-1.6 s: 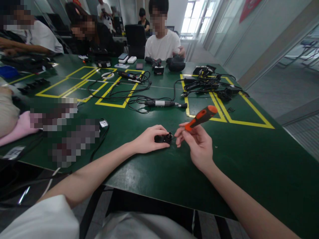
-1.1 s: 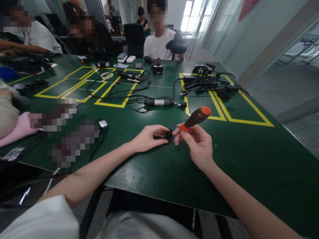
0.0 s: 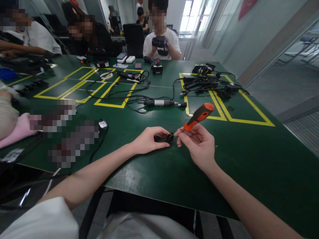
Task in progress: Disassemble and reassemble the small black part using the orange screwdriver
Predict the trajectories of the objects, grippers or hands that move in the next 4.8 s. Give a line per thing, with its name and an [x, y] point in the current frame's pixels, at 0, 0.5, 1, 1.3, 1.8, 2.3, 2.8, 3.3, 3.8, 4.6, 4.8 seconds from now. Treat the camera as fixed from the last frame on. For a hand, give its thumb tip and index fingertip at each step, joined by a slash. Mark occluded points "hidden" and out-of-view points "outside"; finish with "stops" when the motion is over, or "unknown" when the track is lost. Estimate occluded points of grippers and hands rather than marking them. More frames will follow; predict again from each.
orange and black screwdriver: [196, 118] [189, 119] [191, 118] [199, 125] [192, 122] [200, 121] [190, 117] [190, 116] [190, 118] [192, 125] [211, 114]
left hand: [170, 146]/[171, 138] [171, 147]/[171, 139] [171, 147]/[171, 139] [171, 147]/[171, 139] [171, 147]/[172, 139] [170, 147]/[171, 139] [171, 147]/[171, 139] [162, 143]/[172, 130] [163, 145]/[172, 136] [169, 148]/[171, 139] [169, 147]/[170, 139]
right hand: [178, 133]/[180, 131] [175, 134]/[180, 130] [176, 133]/[181, 131] [177, 135]/[181, 135] [176, 136]/[180, 136] [178, 134]/[179, 132] [176, 134]/[179, 132] [178, 133]/[180, 129] [176, 133]/[179, 131] [176, 135]/[177, 136] [190, 125]/[187, 126]

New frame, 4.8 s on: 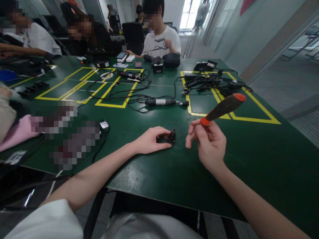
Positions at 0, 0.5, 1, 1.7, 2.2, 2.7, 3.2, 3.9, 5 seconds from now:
orange and black screwdriver: [215, 113] [188, 152] [187, 151] [185, 164] [183, 163] [192, 147] [208, 118] [195, 128] [218, 126]
small black part: [168, 137] [168, 136] [167, 142] [163, 150] [163, 152] [155, 141] [155, 139] [164, 135] [166, 135]
left hand: [172, 147]/[172, 138] [166, 144]/[167, 140] [169, 151]/[165, 145] [164, 161]/[162, 153] [165, 164]/[159, 153] [159, 150]/[152, 141] [158, 149]/[160, 142] [163, 146]/[171, 128] [174, 167]/[171, 132]
right hand: [194, 125]/[190, 125] [171, 139]/[173, 145] [170, 142]/[173, 148] [166, 149]/[170, 156] [167, 148]/[167, 153] [175, 136]/[173, 139] [185, 126]/[187, 143] [177, 139]/[180, 155] [189, 126]/[190, 132]

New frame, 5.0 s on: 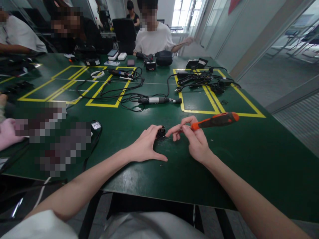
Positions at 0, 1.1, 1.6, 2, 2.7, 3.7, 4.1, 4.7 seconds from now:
orange and black screwdriver: [208, 122] [195, 127] [199, 131] [180, 122] [170, 112] [175, 121] [172, 113] [171, 112]
left hand: [169, 164]/[165, 130] [162, 144]/[165, 131] [158, 140]/[164, 132] [160, 126]/[162, 133] [162, 129]/[161, 133] [159, 126]/[165, 116] [162, 134]/[164, 113] [163, 132]/[179, 124]
right hand: [182, 124]/[183, 129] [166, 133]/[169, 140] [172, 131]/[172, 141] [162, 129]/[164, 139] [159, 127]/[156, 128] [161, 137]/[166, 138] [163, 134]/[162, 139] [166, 135]/[172, 141]

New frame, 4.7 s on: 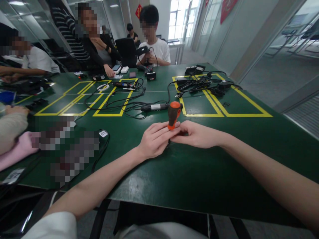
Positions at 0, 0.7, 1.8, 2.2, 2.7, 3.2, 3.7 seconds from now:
orange and black screwdriver: [173, 117] [170, 114] [179, 119] [182, 122] [188, 113] [184, 111] [181, 111]
left hand: [167, 138]/[181, 129] [166, 138]/[181, 129] [166, 147]/[168, 116] [172, 149]/[173, 137] [174, 150]/[170, 140] stops
right hand: [169, 140]/[176, 146] [168, 123]/[167, 102] [176, 115]/[171, 106] [192, 109]/[177, 116] [195, 92]/[188, 111] [179, 92]/[181, 109] [173, 99]/[179, 110]

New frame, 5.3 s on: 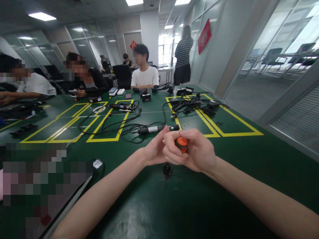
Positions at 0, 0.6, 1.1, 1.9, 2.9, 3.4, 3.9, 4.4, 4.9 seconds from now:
orange and black screwdriver: [180, 144] [180, 142] [179, 144] [175, 145] [176, 145] [173, 146] [175, 146] [176, 147] [179, 148]
left hand: [166, 123]/[188, 150] [166, 121]/[184, 140] [169, 118]/[188, 142] [174, 120]/[187, 140] unknown
right hand: [173, 132]/[181, 152] [174, 134]/[178, 148] [172, 131]/[175, 149] [165, 128]/[171, 157] [172, 128]/[170, 148] [169, 134]/[169, 145] [168, 130]/[172, 150] [168, 128]/[171, 150] [168, 131]/[178, 157]

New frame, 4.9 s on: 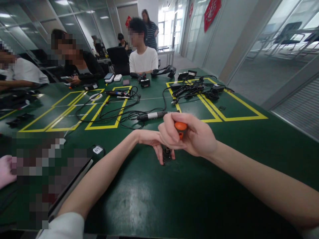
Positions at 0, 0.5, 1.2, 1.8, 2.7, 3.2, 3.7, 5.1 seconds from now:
orange and black screwdriver: [180, 129] [185, 125] [182, 129] [181, 132] [185, 127] [177, 131] [181, 129] [177, 130]
right hand: [168, 112]/[178, 139] [171, 114]/[185, 139] [179, 118]/[182, 132] [174, 123]/[179, 131] [180, 113]/[184, 127] [169, 121]/[168, 132] [177, 115]/[177, 135] [167, 119]/[173, 138]

